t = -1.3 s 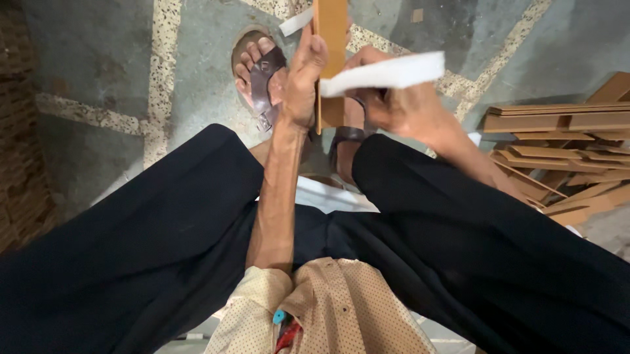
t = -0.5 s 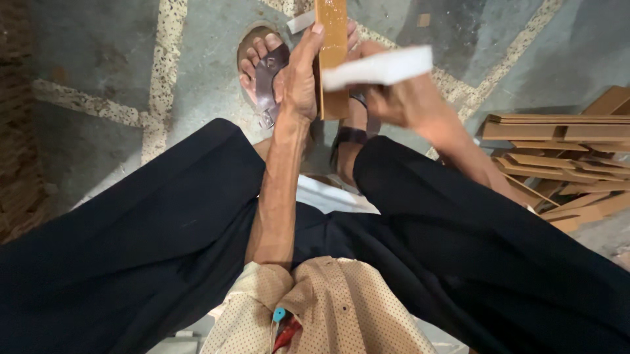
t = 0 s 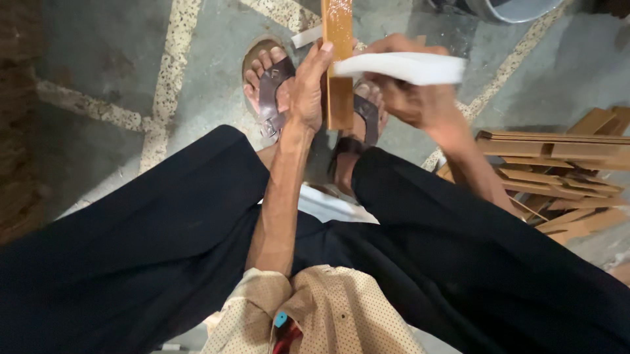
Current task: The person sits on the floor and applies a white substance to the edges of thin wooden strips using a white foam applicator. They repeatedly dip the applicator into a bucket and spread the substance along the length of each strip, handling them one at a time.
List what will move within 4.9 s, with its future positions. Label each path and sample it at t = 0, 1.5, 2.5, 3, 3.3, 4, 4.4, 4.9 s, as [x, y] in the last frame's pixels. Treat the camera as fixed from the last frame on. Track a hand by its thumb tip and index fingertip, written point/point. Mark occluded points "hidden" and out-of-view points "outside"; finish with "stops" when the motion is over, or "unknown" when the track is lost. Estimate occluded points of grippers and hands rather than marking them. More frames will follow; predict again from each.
white foam applicator: [400, 67] [410, 110] [410, 104] [451, 104] outside outside outside outside
notched brown angle strip: [339, 54] [339, 38] [333, 34] [338, 24] [356, 40] outside outside [346, 1]
left hand: [327, 46]/[345, 36] [324, 32]/[342, 17] [323, 32]/[332, 15] [329, 33]/[341, 18] [334, 54]/[345, 30] [279, 19]/outside [292, 14]/outside [308, 4]/outside
right hand: [373, 68]/[363, 58] [390, 123]/[375, 104] [379, 113]/[373, 87] [411, 108]/[398, 89] outside outside outside [553, 0]/[546, 2]

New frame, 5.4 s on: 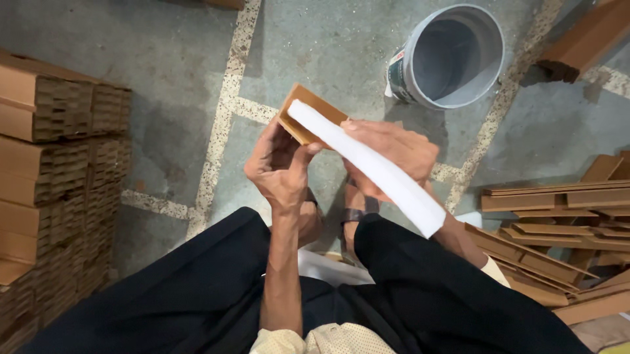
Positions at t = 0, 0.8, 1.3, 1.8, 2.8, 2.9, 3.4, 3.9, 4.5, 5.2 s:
white foam applicator: [369, 164] [394, 161] [400, 162] [404, 175] [380, 142] [381, 125] [400, 73] [432, 67] [418, 92] [392, 112]
notched brown angle strip: [315, 113] [329, 129] [334, 128] [332, 133] [320, 100] [318, 85] [355, 96] [352, 86] [363, 80] [348, 76]
left hand: [319, 141]/[288, 111] [332, 150]/[304, 115] [336, 149]/[308, 113] [341, 151]/[318, 110] [340, 128]/[346, 119] [336, 119]/[343, 107] [334, 94]/[350, 97] [333, 88]/[346, 91] [348, 91]/[357, 83] [339, 120]/[352, 111]
right hand: [345, 146]/[354, 127] [368, 134]/[370, 120] [372, 133]/[373, 119] [380, 149]/[377, 129] [364, 129]/[354, 112] [359, 120]/[356, 103] [370, 85]/[375, 72] [398, 53]/[400, 34] [388, 84]/[390, 55] [375, 110]/[368, 94]

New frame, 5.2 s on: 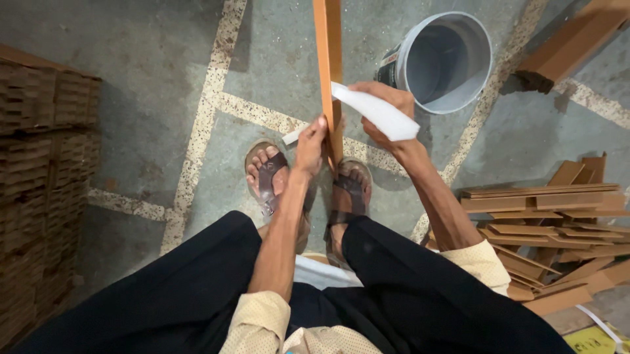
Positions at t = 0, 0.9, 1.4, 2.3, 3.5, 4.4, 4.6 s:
white foam applicator: [377, 110] [361, 61] [333, 48] [341, 78] [347, 52] [398, 108] [429, 134]
notched brown angle strip: [331, 74] [333, 107] [324, 115] [325, 110] [329, 99] [353, 95] [363, 96]
left hand: [322, 119]/[334, 109] [315, 126]/[343, 136] [308, 137]/[328, 141] [309, 134]/[325, 137] [315, 131]/[324, 134] [328, 130]/[340, 134] [335, 135]/[344, 137]
right hand: [360, 108]/[352, 92] [358, 56]/[353, 51] [342, 64]/[338, 53] [351, 79]/[344, 71] [346, 62]/[345, 60] [374, 110]/[377, 103] [399, 133]/[400, 129]

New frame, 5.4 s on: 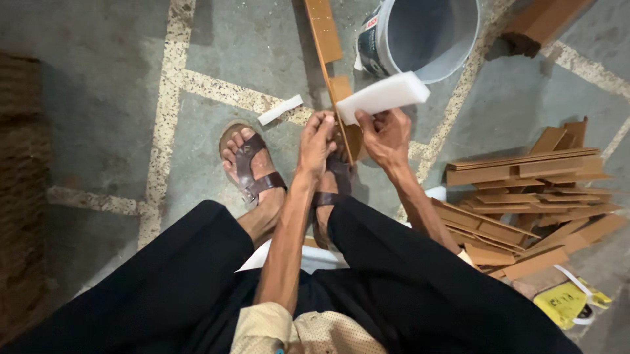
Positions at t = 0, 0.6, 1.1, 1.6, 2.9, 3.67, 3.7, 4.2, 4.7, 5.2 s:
white foam applicator: [383, 96] [486, 23] [465, 7] [459, 33] [353, 92] [354, 85] [351, 86] [376, 144] [354, 165] [361, 72]
notched brown angle strip: [332, 74] [333, 69] [331, 68] [328, 73] [329, 72] [327, 70] [326, 70] [323, 77] stops
left hand: [328, 117]/[333, 117] [318, 123]/[328, 121] [318, 126]/[329, 121] [319, 122]/[328, 122] [323, 123]/[331, 121] [318, 110]/[324, 104] [318, 110]/[324, 104] [316, 111]/[320, 107] [313, 107]/[323, 112] [309, 109]/[318, 112]
right hand: [360, 112]/[365, 106] [456, 25]/[465, 17] [454, 19]/[462, 10] [442, 49]/[441, 55] [337, 97]/[339, 88] [337, 86]/[336, 82] [332, 87]/[330, 84] [355, 149]/[345, 140] [342, 166]/[330, 158] [350, 73]/[349, 67]

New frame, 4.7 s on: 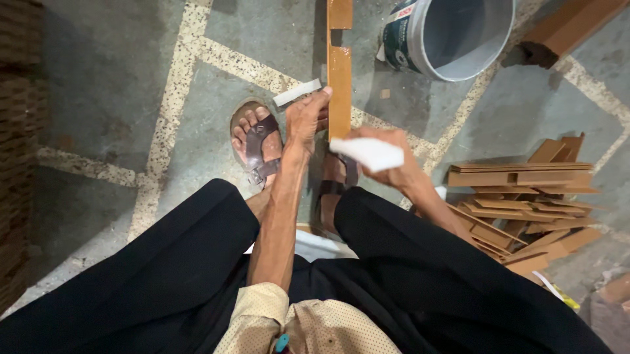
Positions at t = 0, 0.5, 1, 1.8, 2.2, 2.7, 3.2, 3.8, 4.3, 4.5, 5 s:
white foam applicator: [368, 152] [385, 58] [411, 147] [413, 148] [508, 174] [520, 158] [479, 146] [485, 155] [481, 154] [551, 84] [532, 37]
notched brown angle strip: [340, 59] [343, 59] [343, 61] [351, 59] outside outside stops
bundle of brown angle strips: [519, 175] [519, 175] [519, 175] [519, 175] [519, 175] [553, 173] [530, 172] [430, 137] stops
notched brown angle strip: hidden hidden hidden hidden hidden hidden hidden hidden [391, 134] [382, 124] [340, 97]
left hand: [327, 91]/[336, 97] [323, 92]/[331, 97] [324, 92]/[336, 96] [331, 95]/[327, 65] outside [281, 1]/outside [280, 38]/[266, 25] [368, 102]/[360, 69] [341, 105]/[341, 97] [341, 77]/[340, 71] [276, 29]/[281, 29]
right hand: [355, 153]/[344, 144] [372, 57]/[372, 51] [383, 149]/[379, 137] [382, 150]/[383, 135] [479, 148]/[499, 138] [515, 171]/[550, 155] [481, 169]/[508, 137] [459, 163]/[520, 161] [480, 133]/[503, 120] [517, 84]/[523, 79] [503, 37]/[513, 32]

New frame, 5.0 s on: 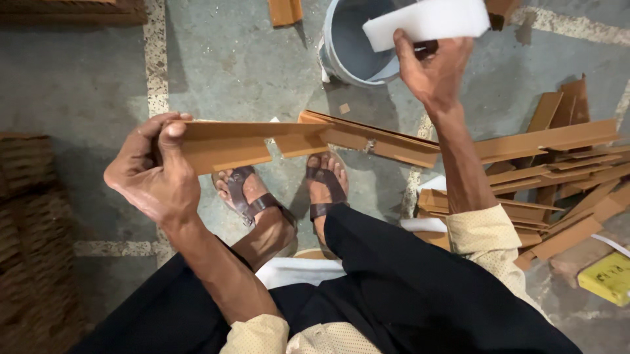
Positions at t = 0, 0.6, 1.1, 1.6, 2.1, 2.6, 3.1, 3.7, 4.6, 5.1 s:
white foam applicator: [426, 22] [371, 17] [407, 26] [390, 132] [333, 165] [329, 162] [328, 148] [340, 140] [419, 73] [379, 15]
notched brown angle strip: [254, 144] [256, 139] [251, 120] [254, 111] [266, 105] [271, 101] [267, 99] [281, 106] [272, 99] [268, 100]
left hand: [173, 115]/[178, 113] [175, 123]/[163, 104] [219, 136]/[185, 82] [218, 133]/[202, 70] [226, 138]/[229, 77] [251, 124]/[236, 83] [257, 120]/[238, 80] [258, 117]/[242, 77] [233, 107]/[221, 70] [218, 112]/[214, 73]
right hand: [400, 31]/[407, 24] [362, 36]/[369, 23] [407, 28]/[405, 34] [357, 138]/[375, 111] [304, 146]/[301, 131] [295, 138]/[300, 117] [315, 121]/[312, 98] [324, 118]/[323, 94] [381, 71]/[395, 59] [370, 36]/[375, 24]

